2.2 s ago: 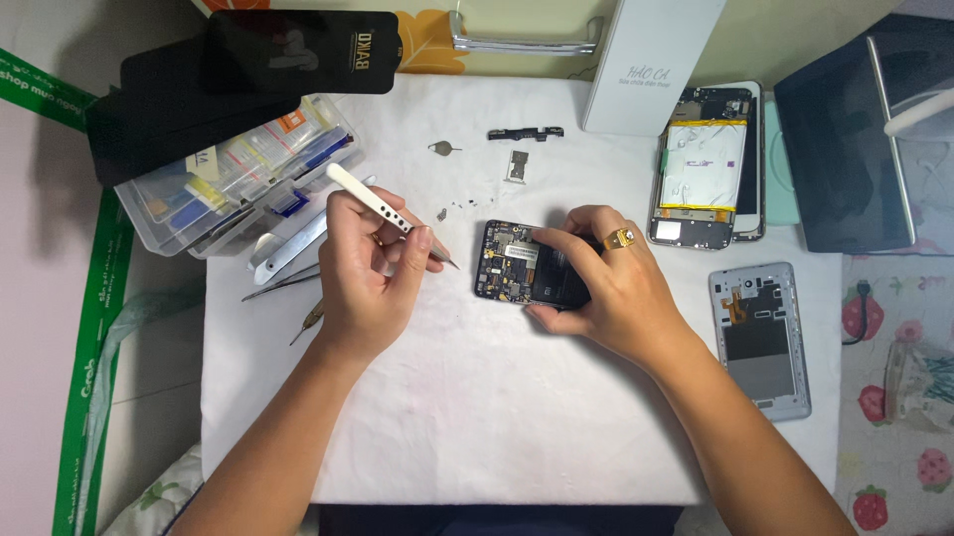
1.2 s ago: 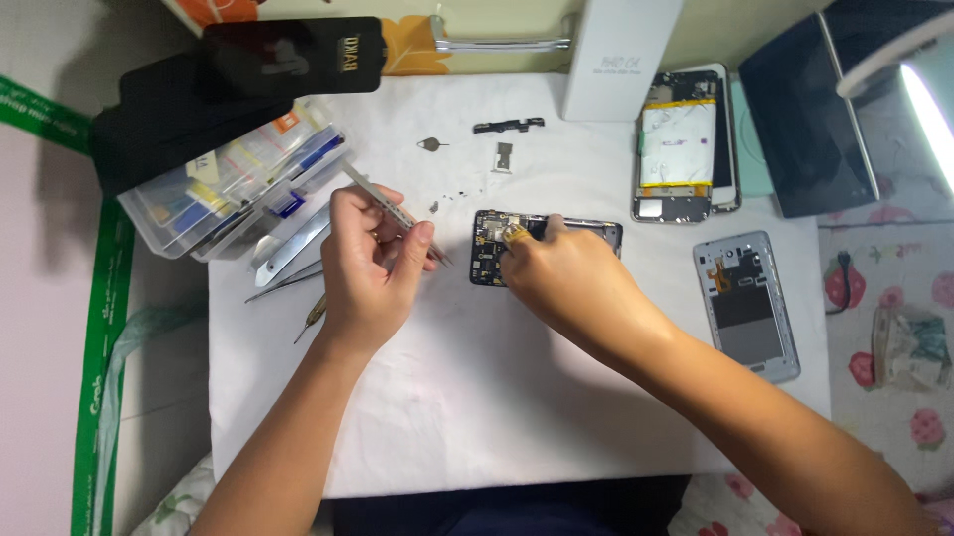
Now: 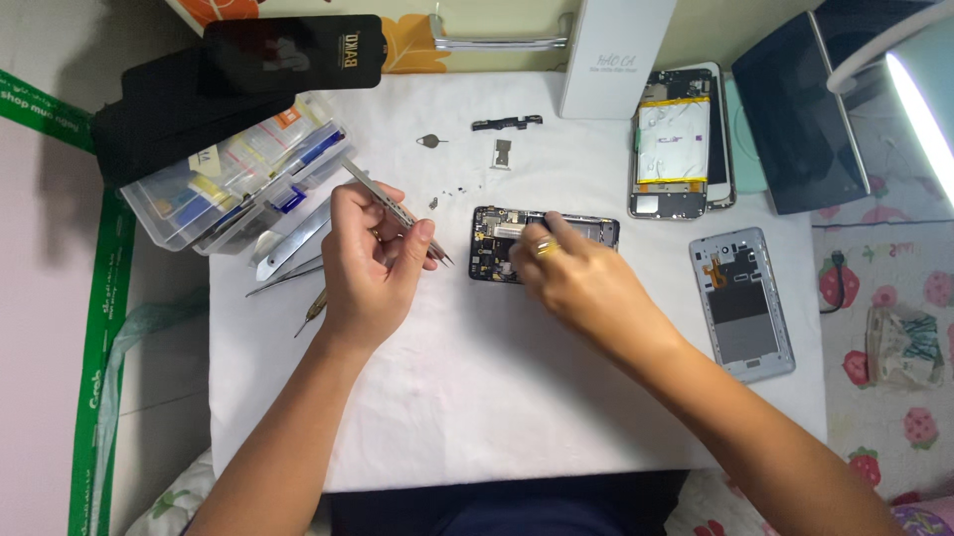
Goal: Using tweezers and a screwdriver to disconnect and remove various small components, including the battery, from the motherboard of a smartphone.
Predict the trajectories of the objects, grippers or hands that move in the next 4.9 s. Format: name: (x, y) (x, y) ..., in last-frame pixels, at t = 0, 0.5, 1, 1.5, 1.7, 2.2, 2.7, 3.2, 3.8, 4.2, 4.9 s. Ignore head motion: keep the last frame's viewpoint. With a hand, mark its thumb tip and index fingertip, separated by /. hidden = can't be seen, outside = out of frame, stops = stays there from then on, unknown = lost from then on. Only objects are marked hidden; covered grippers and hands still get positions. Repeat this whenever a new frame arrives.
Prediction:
metal tweezers with holes: (396, 211) (398, 210) (401, 208) (406, 211) (418, 222) (454, 252) (461, 263) (465, 308) (489, 321) (419, 265) (426, 254)
left hand: (423, 223)/(397, 203) (426, 223)/(401, 202) (429, 222)/(402, 202) (433, 221)/(414, 205) (448, 232)/(427, 211) (491, 261)/(465, 242) (498, 267)/(471, 255) (512, 288)/(489, 291) (519, 293)/(505, 309) (472, 250)/(432, 256) (474, 243)/(441, 248)
right hand: (532, 260)/(524, 254) (529, 259)/(524, 261) (527, 264)/(512, 249) (528, 282)/(528, 253) (532, 279)/(531, 251) (530, 271)/(535, 247) (535, 264)/(539, 242) (539, 259)/(543, 235) (532, 260)/(540, 234) (531, 278)/(517, 243) (517, 273)/(517, 274)

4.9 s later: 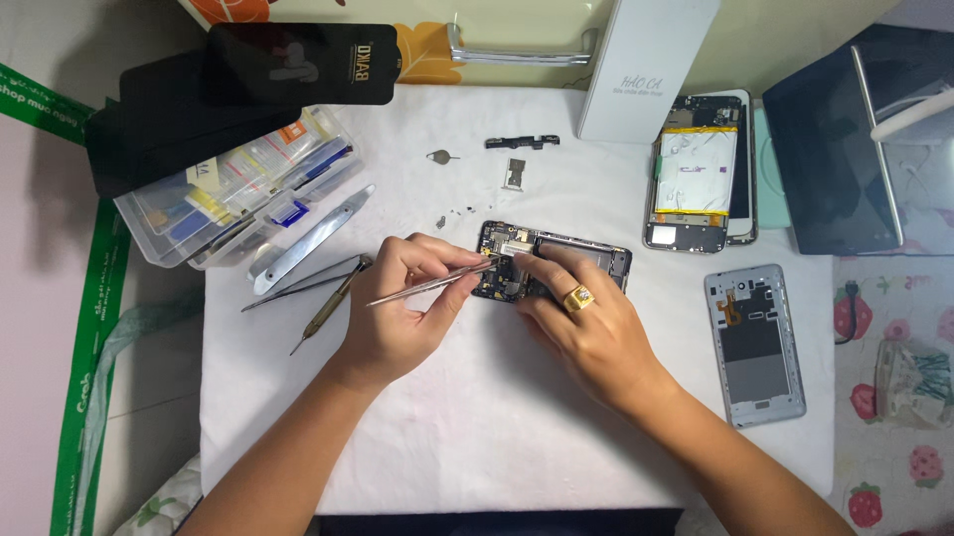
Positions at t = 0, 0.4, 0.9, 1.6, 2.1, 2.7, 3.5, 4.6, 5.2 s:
metal tweezers with holes: (429, 284) (364, 241) (358, 242) (330, 280) (330, 274) (327, 288) (467, 325) (441, 277) (449, 283)
opened black smartphone with exposed motherboard: (552, 268) (543, 269) (548, 273) (551, 282) (552, 284) (580, 253) (560, 263) stops
black phone battery: (572, 262) (559, 271) (565, 280) (577, 290) (579, 291) (586, 280) (562, 289) (560, 277) (563, 280)
left hand: (480, 275)/(446, 279) (408, 237)/(386, 232) (374, 261)/(361, 236) (345, 306)/(349, 280) (343, 302)/(345, 278) (342, 297)/(339, 276) (511, 323)/(483, 315) (459, 272)/(446, 274) (477, 282)/(459, 285)
right hand: (522, 301)/(523, 303) (554, 322)/(551, 316) (552, 311)/(545, 244) (550, 335)/(558, 242) (548, 340)/(554, 244) (581, 260)/(571, 228) (593, 242)/(535, 236) (600, 230)/(518, 232) (610, 225)/(514, 243)

